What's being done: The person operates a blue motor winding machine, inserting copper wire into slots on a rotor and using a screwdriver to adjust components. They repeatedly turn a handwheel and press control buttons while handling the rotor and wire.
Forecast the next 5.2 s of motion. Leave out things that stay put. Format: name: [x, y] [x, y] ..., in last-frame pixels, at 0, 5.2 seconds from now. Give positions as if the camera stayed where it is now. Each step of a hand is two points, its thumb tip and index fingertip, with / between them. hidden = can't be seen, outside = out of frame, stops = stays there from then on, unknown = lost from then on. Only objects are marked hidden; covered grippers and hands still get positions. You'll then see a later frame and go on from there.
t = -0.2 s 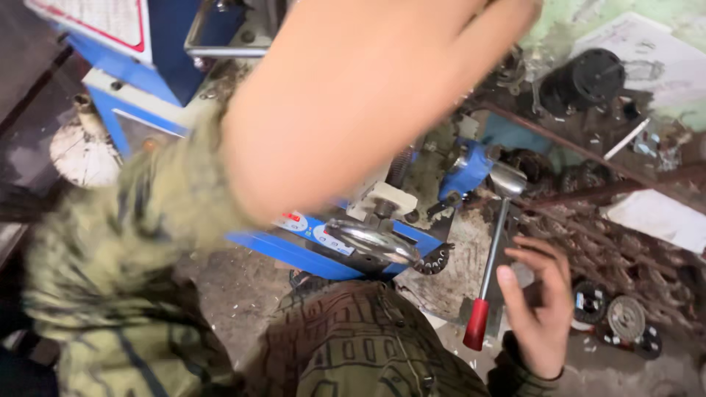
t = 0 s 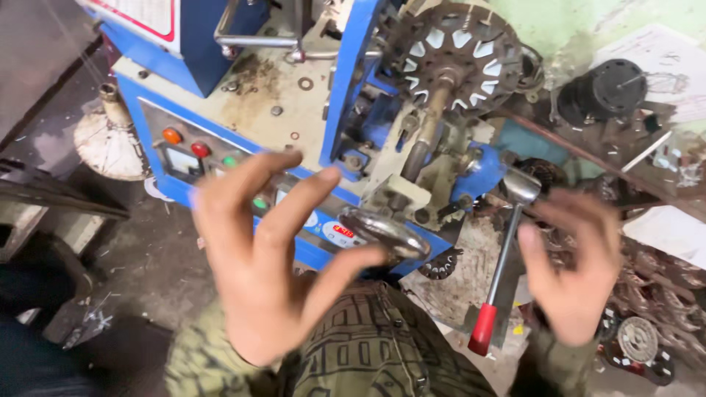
steel lever with red handle: [496, 282] [546, 70]
left hand: [396, 262]/[320, 169] [294, 29]/[285, 12]
right hand: [523, 218]/[542, 203] [551, 6]/[542, 14]

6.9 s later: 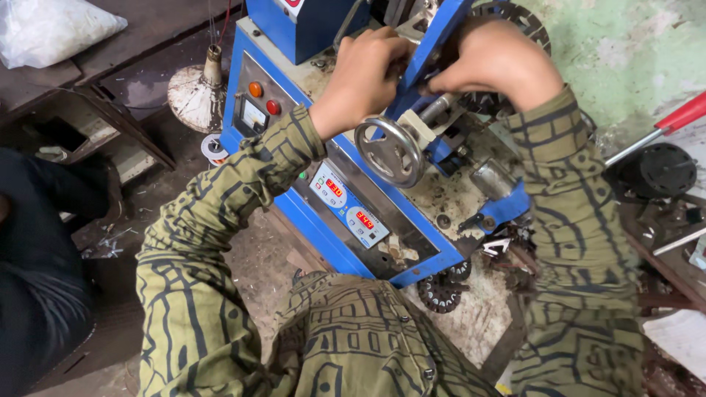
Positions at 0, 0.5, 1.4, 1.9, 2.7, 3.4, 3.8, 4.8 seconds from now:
round slotted motor rotor: [510, 33] [519, 27] [535, 17] outside outside hidden hidden hidden
left hand: [397, 67]/[416, 54] [423, 45]/[420, 34] [447, 30]/outside [450, 20]/outside [437, 21]/outside [420, 44]/[430, 16] unknown
right hand: [437, 85]/[455, 67] [464, 79]/[470, 65] [469, 37]/[470, 12] [462, 51]/[467, 36] [457, 33]/[463, 23] [537, 13]/[528, 13] [508, 58]/[500, 68] [481, 58]/[488, 57]

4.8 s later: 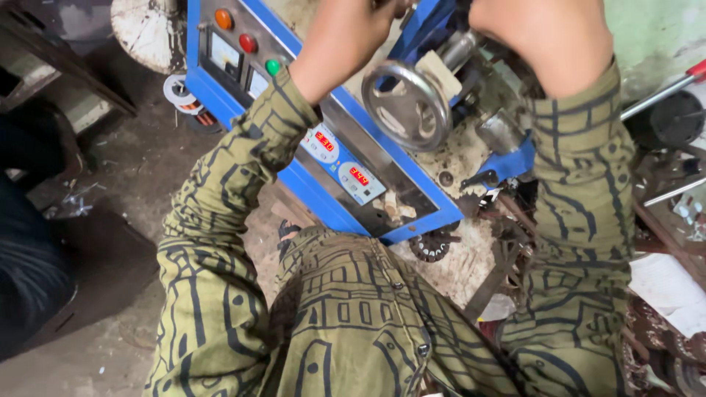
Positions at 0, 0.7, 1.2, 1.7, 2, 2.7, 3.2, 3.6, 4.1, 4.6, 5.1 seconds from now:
thin copper wire: hidden outside outside outside outside hidden hidden [516, 62] [565, 98] [572, 186] [532, 189]
left hand: [402, 1]/outside outside outside outside outside [312, 41]/[308, 13] [294, 155]/[290, 151] [306, 139]/[292, 138] [305, 140]/[290, 142] [412, 176]/[414, 163] [482, 52]/[509, 45]
right hand: [489, 4]/[499, 3] outside outside outside outside [622, 168]/[607, 160] [602, 121]/[595, 113] [528, 67]/[537, 75] [581, 98]/[583, 134] [583, 194]/[573, 222] [533, 196]/[529, 211]

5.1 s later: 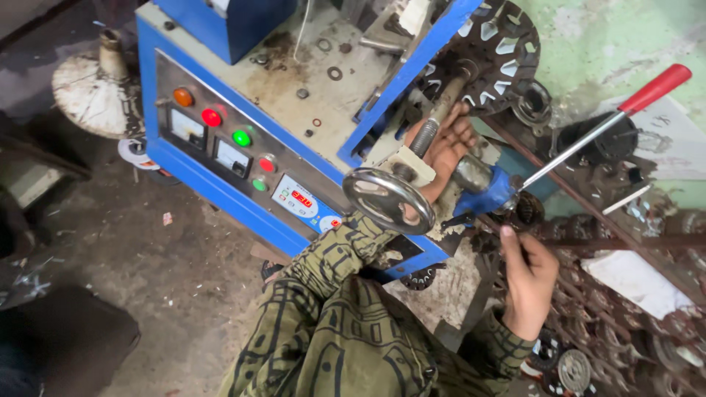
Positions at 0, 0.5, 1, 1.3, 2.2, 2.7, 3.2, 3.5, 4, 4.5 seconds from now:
thin copper wire: [504, 224] [461, 102] [448, 94] [511, 157] [460, 97] [456, 159] [457, 82] [518, 137] [442, 99] [470, 150]
left hand: [443, 114]/[465, 105] [422, 111]/[435, 96] [426, 120]/[435, 103] [436, 127]/[444, 112] [420, 134]/[418, 114] [423, 128]/[439, 121] [426, 126]/[421, 107] [447, 137]/[463, 123] [416, 124]/[430, 106] [430, 124]/[446, 130]
right hand: [507, 231]/[505, 244] [471, 121]/[477, 96] [465, 102]/[470, 74] [513, 158]/[521, 144] [477, 111]/[503, 108] [467, 157]/[473, 145] [466, 82]/[477, 63] [510, 137]/[516, 127] [453, 104]/[462, 74] [476, 149]/[481, 139]

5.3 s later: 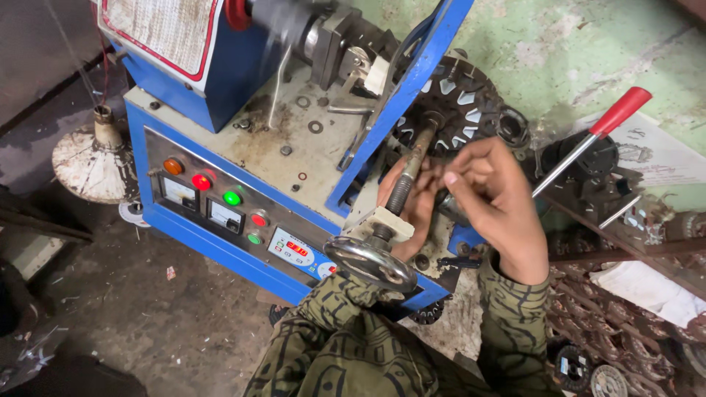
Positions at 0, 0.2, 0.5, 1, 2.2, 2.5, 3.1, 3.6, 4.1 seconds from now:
steel lever with red handle: [576, 153] [576, 153] [576, 153] [576, 153] [576, 153] [576, 153] [576, 153] [544, 148] [543, 148]
round slotted motor rotor: [443, 107] [443, 107] [443, 107] [443, 107] [443, 107] [443, 107] [443, 107] [443, 107] [427, 101]
thin copper wire: [446, 173] [427, 145] [430, 126] [431, 179] [453, 143] [434, 143] hidden hidden hidden
left hand: [411, 177]/[428, 167] [390, 161]/[409, 153] [393, 161]/[401, 139] [411, 167]/[418, 167] [432, 179]/[408, 145] [422, 175]/[408, 147] [403, 174]/[388, 150] [400, 143]/[368, 117] [370, 104]/[374, 87]
right hand: [447, 175]/[458, 161] [436, 152]/[441, 130] [440, 134]/[450, 111] [434, 185]/[442, 182] [462, 145]/[452, 151] [441, 152]/[437, 164] [586, 167]/[633, 160] [626, 57]/[608, 81] [626, 59]/[609, 82]

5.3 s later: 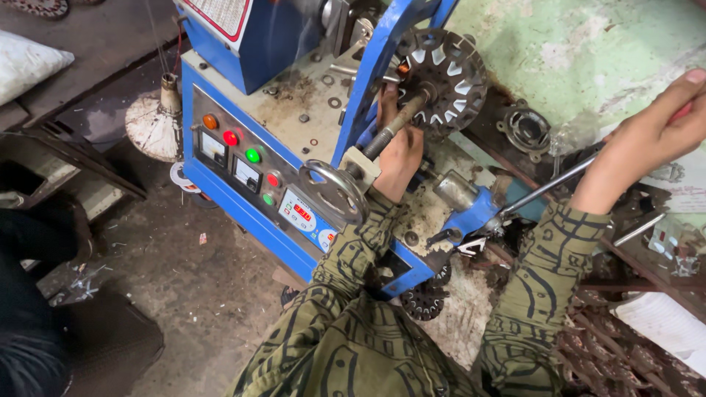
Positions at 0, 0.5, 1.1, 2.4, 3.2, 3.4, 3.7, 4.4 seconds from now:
steel lever with red handle: [581, 167] [577, 167] [565, 159] [566, 160] [560, 159] [560, 159] [559, 158] [555, 148]
left hand: [404, 126]/[390, 83] [387, 91]/[393, 82] [382, 93]/[389, 86] [393, 100]/[389, 86] [387, 91]/[389, 80] [385, 102]/[386, 86] [449, 224]/[444, 197] [363, 222]/[361, 220]
right hand: [698, 75]/[671, 109] [694, 76]/[671, 108] [655, 74]/[638, 98] [658, 70]/[644, 95] [648, 71]/[639, 90] [623, 78]/[635, 91] [607, 98]/[633, 92] [605, 89]/[631, 85]

